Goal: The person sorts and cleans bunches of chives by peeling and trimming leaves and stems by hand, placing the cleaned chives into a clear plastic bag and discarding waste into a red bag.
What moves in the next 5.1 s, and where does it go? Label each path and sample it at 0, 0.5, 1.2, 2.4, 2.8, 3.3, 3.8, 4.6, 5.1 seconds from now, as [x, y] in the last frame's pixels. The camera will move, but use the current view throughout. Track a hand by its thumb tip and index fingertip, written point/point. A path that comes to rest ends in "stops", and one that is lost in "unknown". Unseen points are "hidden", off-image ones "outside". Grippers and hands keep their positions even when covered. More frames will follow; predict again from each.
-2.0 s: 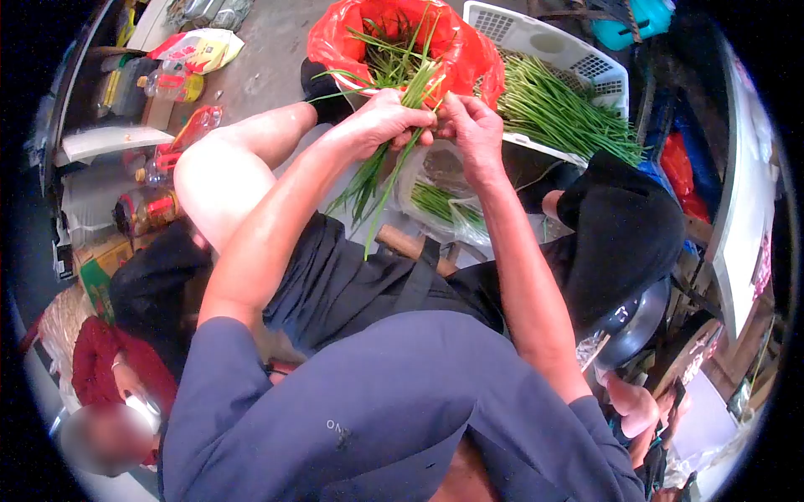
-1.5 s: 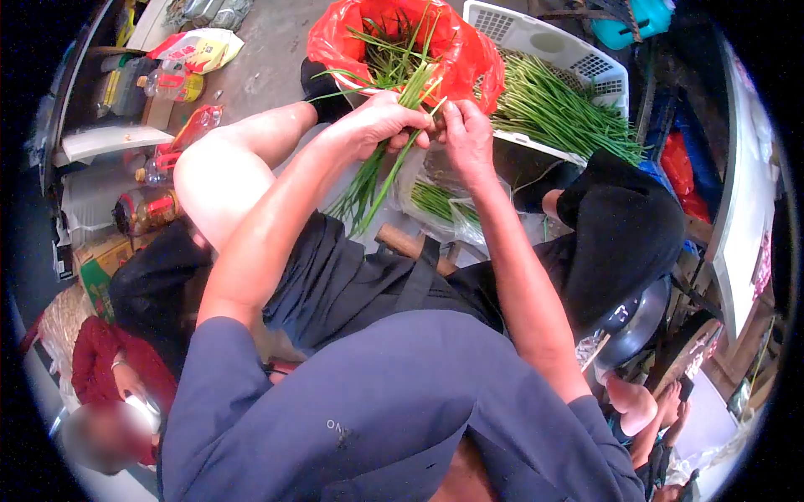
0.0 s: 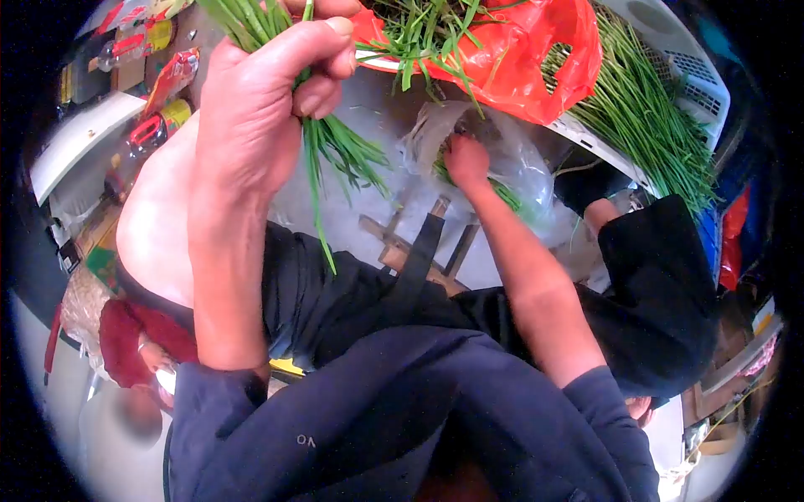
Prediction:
bunch of green chives: [291, 80] [299, 84] [297, 96] [409, 198] [419, 202] [419, 207] [414, 183] [412, 169] [413, 177]
few chive stalks: hidden hidden [481, 183] [491, 212] [515, 212] [505, 243] [472, 224] [477, 203] hidden
left hand: [342, 19]/[354, 6] [350, 15]/[365, 6] [338, 10]/outside [478, 211]/[474, 198] [462, 182]/[478, 176] [472, 197]/[488, 190] [495, 184]/[485, 166] [479, 157]/[475, 150] [478, 167]/[474, 164]
right hand: [451, 151]/[455, 147] [447, 149]/[451, 144] [463, 150]/[467, 141] [536, 175]/[531, 155] [560, 153]/[542, 150] [521, 167]/[504, 161] [501, 158]/[492, 162] [533, 139]/[521, 134] [500, 146]/[484, 146]

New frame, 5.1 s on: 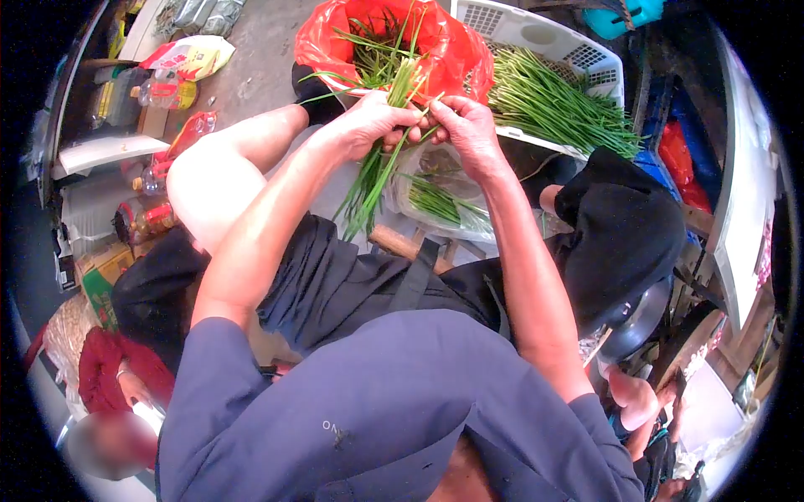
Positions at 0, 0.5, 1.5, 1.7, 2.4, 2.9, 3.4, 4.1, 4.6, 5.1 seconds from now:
bunch of green chives: [387, 133] [385, 132] [385, 131] [387, 130] [386, 134] [385, 128] [348, 100] [373, 115] [371, 123] [358, 119]
left hand: [424, 116]/[423, 120] [421, 113]/[424, 121] [423, 116]/[423, 122] [423, 114]/[423, 122] [427, 117]/[425, 124] [424, 114]/[423, 119] [389, 74]/[390, 80] [412, 88]/[415, 97] [407, 92]/[417, 101] [393, 82]/[403, 93]
right hand: [433, 102]/[426, 110] [448, 95]/[440, 99] [431, 105]/[427, 111] [432, 105]/[426, 110] [435, 106]/[430, 113] [468, 90]/[468, 93] [456, 7]/[455, 7] [419, 77]/[415, 91] [431, 73]/[427, 91] [442, 49]/[439, 54]

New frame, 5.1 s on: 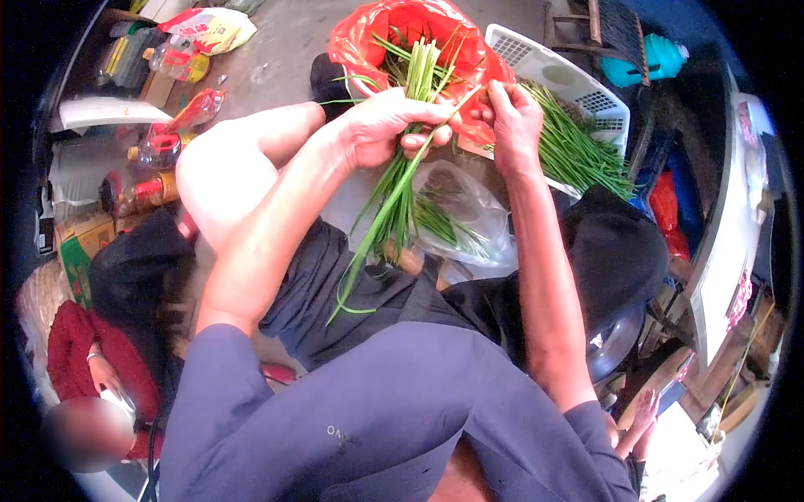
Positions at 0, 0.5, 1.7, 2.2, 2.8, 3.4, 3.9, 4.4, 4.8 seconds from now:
bunch of green chives: [406, 136] [381, 96] [375, 83] [382, 71] [395, 108] [446, 176] [423, 161] stops
chive stalk: hidden hidden hidden hidden [476, 195] [460, 191] [439, 186] [433, 187] [436, 181]
left hand: [449, 109]/[453, 121] [403, 47]/[424, 62] [413, 61]/[421, 62] [417, 58]/[420, 62] [440, 103]/[440, 101] [481, 205]/[494, 190] [468, 151]/[465, 154] [476, 165]/[471, 165] [473, 159]/[469, 163]
right hand: [490, 83]/[485, 86] [447, 156]/[452, 178] [468, 216]/[471, 214] [458, 219]/[464, 216] [467, 175]/[469, 180] [477, 165]/[467, 166] [511, 145]/[498, 147] [478, 143]/[477, 152] [522, 133]/[503, 140]

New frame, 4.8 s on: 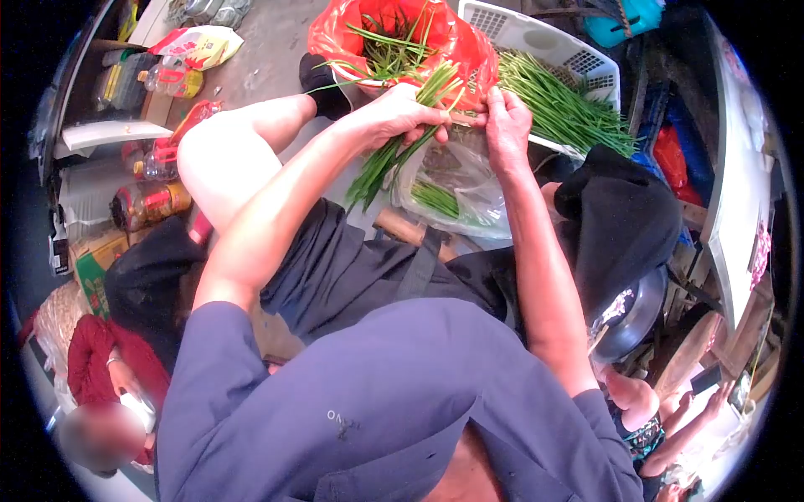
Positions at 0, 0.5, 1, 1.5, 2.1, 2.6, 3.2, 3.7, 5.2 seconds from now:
bunch of green chives: [404, 128] [395, 122] [349, 62] [345, 59] [356, 68] [387, 114] [398, 121] [395, 117] [389, 98]
chive stalk: [417, 143] [411, 138] [381, 68] [372, 53] hidden hidden hidden hidden hidden
chive stalk: hidden hidden hidden hidden hidden [439, 160] [430, 155] [424, 144] [412, 143]
left hand: [449, 116]/[448, 122] [438, 114]/[437, 120] [373, 27]/[384, 33] [354, 24]/[368, 34] [369, 24]/[376, 31] [427, 101]/[425, 102] [439, 108]/[435, 108] [430, 104]/[426, 104] [422, 75]/[423, 78]
right hand: [497, 86]/[480, 97] [484, 94]/[472, 108] [434, 183]/[435, 186] [421, 183]/[425, 181] [441, 169]/[445, 170] [448, 92]/[441, 100] [465, 88]/[455, 95] [438, 98]/[434, 103] [427, 60]/[422, 68]

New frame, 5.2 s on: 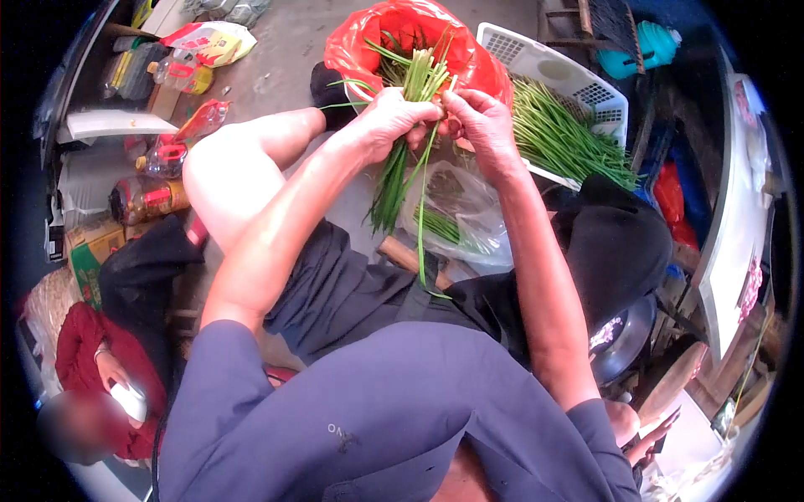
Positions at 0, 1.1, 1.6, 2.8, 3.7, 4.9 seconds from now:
bunch of green chives: [406, 128] [400, 132] [368, 87] [352, 63] [395, 125] [408, 145]
chive stalk: [425, 176] [409, 158] [390, 111] hidden hidden hidden
chive stalk: hidden hidden hidden hidden [443, 179] [417, 168]
left hand: [441, 108]/[441, 111] [439, 118]/[439, 121] [390, 59]/[402, 65] [376, 36]/[386, 44] [435, 117]/[433, 117] [441, 140]/[439, 142]
right hand: [447, 93]/[441, 99] [458, 91]/[449, 104] [452, 57]/[451, 60] [417, 208]/[421, 206] [466, 121]/[464, 136] [463, 126]/[459, 134]

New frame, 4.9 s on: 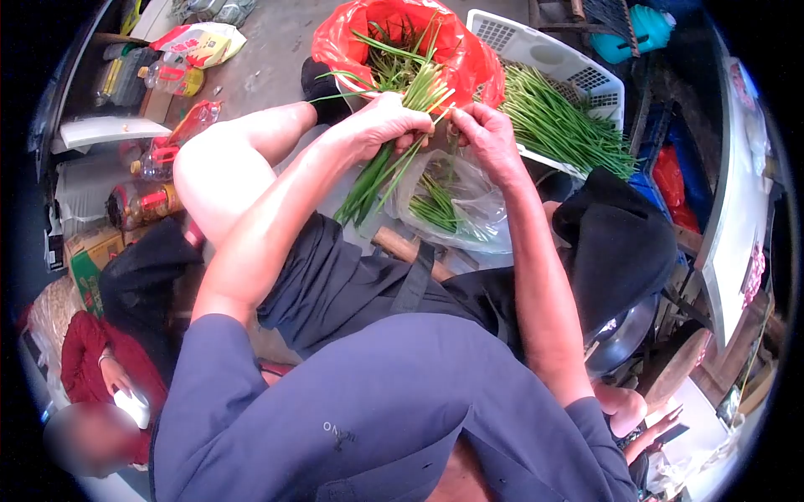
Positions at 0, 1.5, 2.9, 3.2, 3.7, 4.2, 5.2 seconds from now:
bunch of green chives: [397, 133] [391, 120] [388, 128] [385, 131] [384, 121] stops
chive stalk: [408, 157] [406, 158] [384, 161] [376, 167] [381, 149] stops
left hand: [431, 127]/[429, 129] [431, 105]/[431, 106] [425, 107]/[427, 108] [424, 115]/[425, 118] [426, 104]/[427, 107] [421, 98]/[420, 100] [421, 106]/[420, 106]
right hand: [453, 112]/[450, 121] [432, 88]/[426, 96] [430, 95]/[426, 106] [425, 98]/[427, 106] [436, 91]/[429, 105] [432, 87]/[426, 95] [432, 94]/[427, 99]

